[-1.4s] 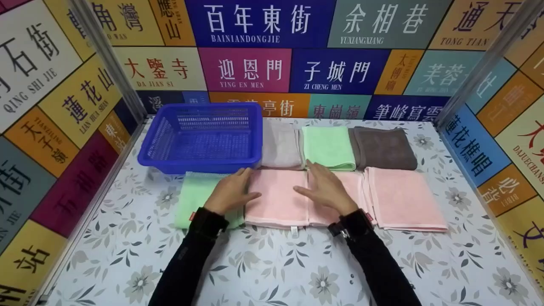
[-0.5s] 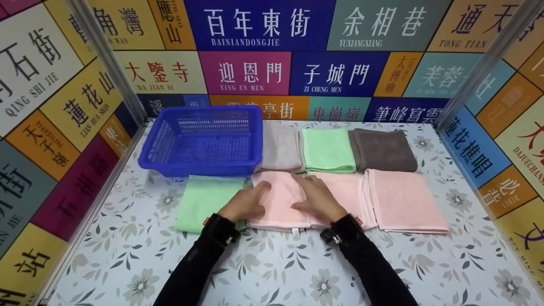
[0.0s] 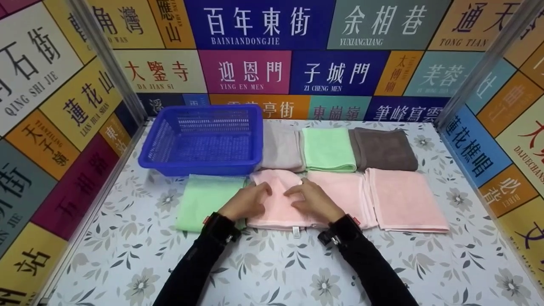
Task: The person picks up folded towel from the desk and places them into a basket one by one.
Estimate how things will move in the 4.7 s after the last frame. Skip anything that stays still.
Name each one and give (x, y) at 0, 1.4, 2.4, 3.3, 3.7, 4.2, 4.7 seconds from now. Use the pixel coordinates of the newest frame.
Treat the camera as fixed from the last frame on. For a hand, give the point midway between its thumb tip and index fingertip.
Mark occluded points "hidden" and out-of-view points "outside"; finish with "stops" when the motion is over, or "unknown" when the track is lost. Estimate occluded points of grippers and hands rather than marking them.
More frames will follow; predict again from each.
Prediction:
pink folded towel: (279, 200) (270, 152) (235, 127) (228, 145) stops
left hand: (271, 198) (259, 154) (220, 124) (219, 147) (219, 152) (222, 133) (215, 181)
right hand: (294, 196) (292, 148) (257, 126) (253, 145) (251, 147) (252, 136) (262, 132)

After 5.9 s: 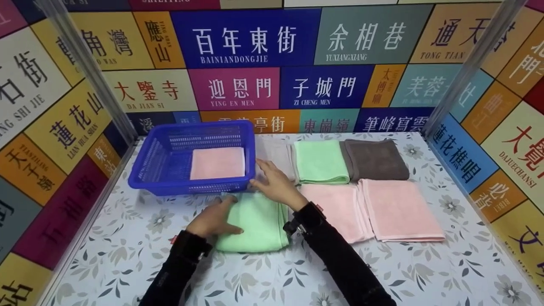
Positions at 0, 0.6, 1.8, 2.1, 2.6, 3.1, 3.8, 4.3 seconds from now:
green folded towel: (252, 222) (265, 221) (265, 222) (265, 222) (267, 212) (264, 207) (238, 164) (228, 150)
left hand: (247, 212) (258, 213) (257, 216) (258, 215) (258, 206) (256, 200) (231, 160) (221, 146)
right hand: (259, 165) (285, 193) (282, 202) (283, 201) (284, 194) (282, 189) (259, 140) (248, 142)

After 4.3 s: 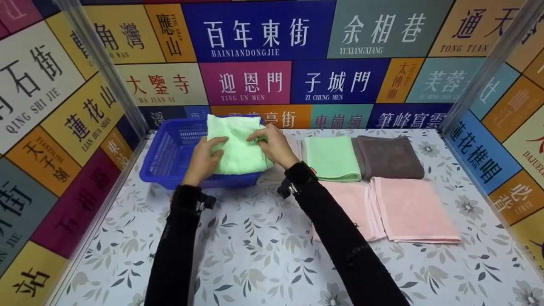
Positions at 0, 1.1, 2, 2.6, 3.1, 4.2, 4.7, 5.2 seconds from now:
green folded towel: (238, 145) (228, 144) (229, 150) (223, 153) stops
light gray folded towel: (293, 146) (293, 146) (293, 146) (293, 146) (277, 161) (277, 200) (279, 215) (276, 214)
left hand: (231, 141) (219, 147) (222, 163) (247, 164) (247, 165) (248, 165) (247, 165) (251, 172)
right hand: (258, 137) (250, 147) (251, 154) (272, 130) (281, 150) (280, 184) (281, 202) (290, 198)

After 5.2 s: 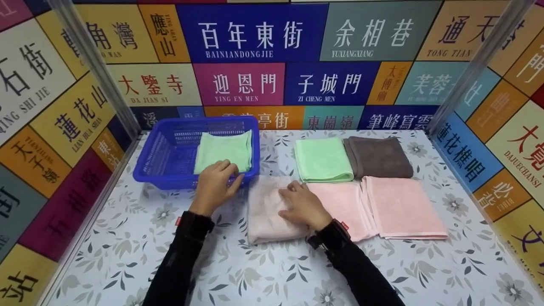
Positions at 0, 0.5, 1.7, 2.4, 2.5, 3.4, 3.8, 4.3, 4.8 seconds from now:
light gray folded towel: (275, 209) (277, 209) (281, 188) (252, 149) (246, 145) (225, 135) (225, 141) stops
left hand: (246, 172) (266, 194) (275, 185) (244, 147) (238, 142) (217, 140) (217, 143) (218, 153) (234, 153)
right hand: (284, 198) (289, 196) (296, 173) (269, 136) (264, 132) (245, 135) (245, 144) (245, 149) (243, 143)

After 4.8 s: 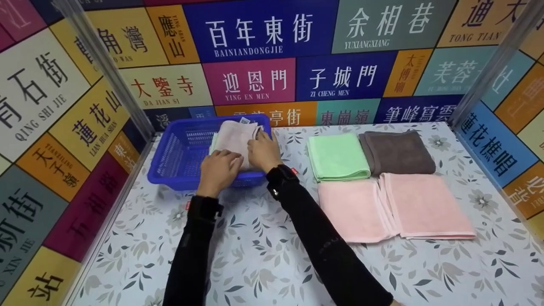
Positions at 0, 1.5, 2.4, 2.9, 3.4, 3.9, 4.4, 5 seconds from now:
green folded towel: (338, 156) (300, 159) (287, 175) (288, 200) (287, 214) (288, 223) stops
left hand: (246, 153) (252, 159) (252, 159) (252, 159) (252, 159) (254, 159) (281, 206) (290, 221)
right hand: (255, 143) (302, 158) (288, 178) (291, 202) (291, 217) (295, 223) (309, 200) (304, 206)

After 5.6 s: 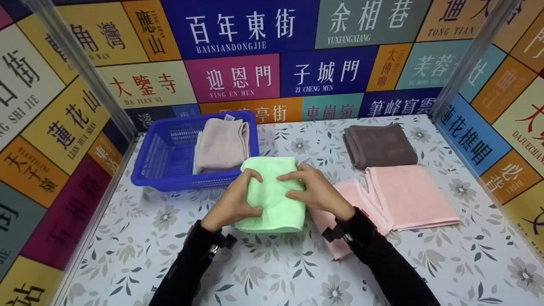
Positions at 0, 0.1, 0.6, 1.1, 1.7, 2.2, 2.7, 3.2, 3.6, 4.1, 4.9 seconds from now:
green folded towel: (271, 195) (269, 192) (247, 161) (223, 139) (220, 140) (220, 143) stops
blue plastic basket: (197, 150) (197, 150) (197, 150) (197, 150) (197, 150) (197, 150) (197, 150) (197, 150) (198, 151) (215, 148) (283, 143)
left hand: (265, 193) (264, 189) (245, 161) (216, 140) (210, 146) (212, 149) (213, 148) (146, 148) (145, 159) (169, 156) (234, 149)
right hand: (287, 183) (286, 181) (267, 147) (250, 126) (245, 130) (250, 140) (245, 136) (289, 159) (339, 195) stops

